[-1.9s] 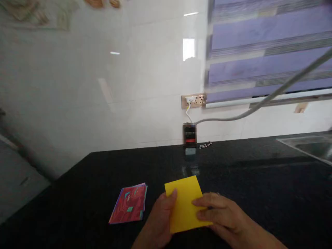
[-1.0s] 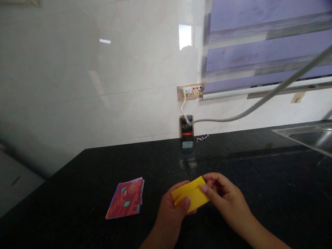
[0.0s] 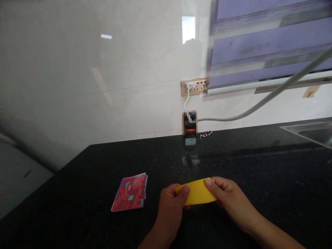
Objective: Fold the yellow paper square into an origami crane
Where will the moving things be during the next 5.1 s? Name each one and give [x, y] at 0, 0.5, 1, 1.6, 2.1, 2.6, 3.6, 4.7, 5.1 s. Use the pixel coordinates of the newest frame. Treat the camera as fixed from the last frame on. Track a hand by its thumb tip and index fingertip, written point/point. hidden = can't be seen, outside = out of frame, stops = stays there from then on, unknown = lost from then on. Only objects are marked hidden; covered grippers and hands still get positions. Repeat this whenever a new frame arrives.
yellow origami paper: [197, 192] [198, 192] [198, 194] [198, 194] [199, 194] [202, 208] [196, 196] [197, 199] [197, 200]
left hand: [190, 186]/[192, 194] [190, 186]/[192, 193] [192, 188]/[193, 192] [191, 188]/[193, 192] [190, 189]/[192, 195] [197, 199]/[200, 203] [191, 190]/[194, 195] [195, 199]/[201, 201] [176, 182]/[179, 177]
right hand: [206, 181]/[208, 196] [207, 180]/[207, 192] [207, 180]/[206, 193] [206, 181]/[203, 189] [208, 180]/[206, 189] [204, 187]/[203, 198] [197, 194]/[199, 199] [203, 200]/[198, 205] [205, 195]/[203, 203]

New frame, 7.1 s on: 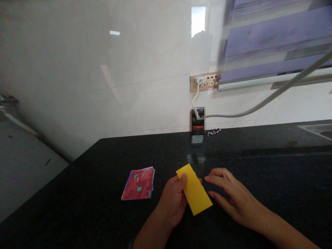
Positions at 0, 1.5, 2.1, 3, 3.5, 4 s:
yellow origami paper: [195, 190] [206, 192] [207, 193] [203, 193] [205, 193] [208, 204]
left hand: [186, 172]/[195, 175] [207, 189]/[216, 190] [208, 189]/[213, 193] [200, 185]/[202, 189] [203, 187]/[206, 190] [207, 191]/[208, 195]
right hand: [215, 194]/[203, 181] [211, 186]/[217, 197] [211, 185]/[213, 191] [209, 202]/[209, 212] [208, 188]/[207, 186] [210, 192]/[210, 201]

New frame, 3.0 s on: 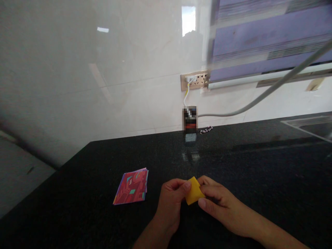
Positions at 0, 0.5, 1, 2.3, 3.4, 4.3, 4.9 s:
yellow origami paper: [194, 191] [197, 190] [200, 201] [203, 193] [202, 197] [200, 186] [200, 190]
left hand: [191, 183]/[194, 187] [194, 185]/[197, 188] [198, 189]/[200, 193] [192, 187]/[195, 191] [196, 187]/[200, 189] [195, 184]/[198, 190] [190, 179]/[200, 181]
right hand: [200, 200]/[200, 209] [199, 185]/[198, 184] [201, 189]/[202, 198] [205, 181]/[207, 189] [201, 184]/[210, 198] [204, 179]/[205, 189] [202, 177]/[205, 191]

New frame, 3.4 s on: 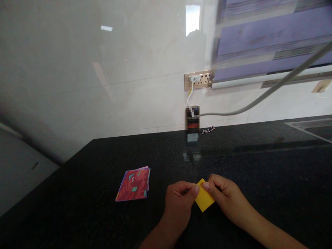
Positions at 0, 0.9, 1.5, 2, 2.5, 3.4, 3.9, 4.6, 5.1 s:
yellow origami paper: [204, 196] [202, 185] [203, 189] [205, 190] [199, 193] [192, 193] [188, 195] [188, 194] [189, 197]
left hand: [199, 186]/[203, 188] [197, 183]/[200, 189] [192, 178]/[202, 181] [196, 182]/[202, 180] [196, 183]/[200, 183] [191, 181]/[195, 182] [189, 181]/[192, 183] [188, 176]/[193, 183] [192, 181]/[192, 187]
right hand: [203, 183]/[212, 197] [207, 178]/[207, 188] [205, 177]/[207, 190] [205, 177]/[207, 190] [207, 179]/[203, 184] [208, 190]/[196, 182] [210, 196]/[194, 190] [207, 197]/[193, 189] [206, 199]/[192, 192]

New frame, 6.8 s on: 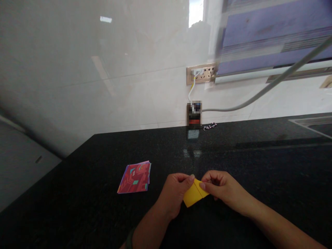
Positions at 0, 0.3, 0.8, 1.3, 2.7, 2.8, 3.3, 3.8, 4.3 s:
yellow origami paper: [195, 192] [194, 192] [194, 191] [195, 192] [198, 195] [198, 196] [188, 182] [198, 174] [195, 179]
left hand: [195, 177]/[197, 182] [193, 172]/[197, 182] [194, 176]/[197, 179] [196, 177]/[196, 182] [199, 179]/[199, 183] [200, 182]/[198, 185] [184, 169]/[184, 174] [186, 168]/[185, 167] [195, 174]/[200, 176]
right hand: [199, 184]/[203, 190] [199, 182]/[203, 188] [201, 181]/[203, 188] [200, 182]/[204, 189] [200, 182]/[207, 192] [200, 183]/[207, 193] [207, 179]/[209, 186] [208, 178]/[206, 179] [205, 183]/[205, 170]

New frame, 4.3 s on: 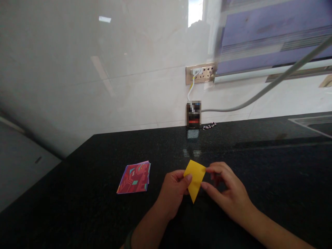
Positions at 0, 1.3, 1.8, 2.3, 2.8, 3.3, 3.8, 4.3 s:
yellow origami paper: [195, 179] [193, 188] [193, 189] [194, 190] [199, 196] [191, 181] [201, 181] [201, 173]
left hand: [194, 175]/[200, 176] [192, 176]/[193, 179] [190, 173]/[193, 180] [194, 176]/[193, 181] [199, 181]/[201, 186] [187, 171]/[188, 176] [196, 176]/[195, 181] [196, 175]/[196, 183]
right hand: [204, 183]/[204, 170] [207, 191]/[193, 184] [207, 193]/[193, 185] [206, 195]/[194, 185] [201, 183]/[200, 188] [209, 175]/[211, 183] [200, 179]/[201, 187] [198, 184]/[199, 186]

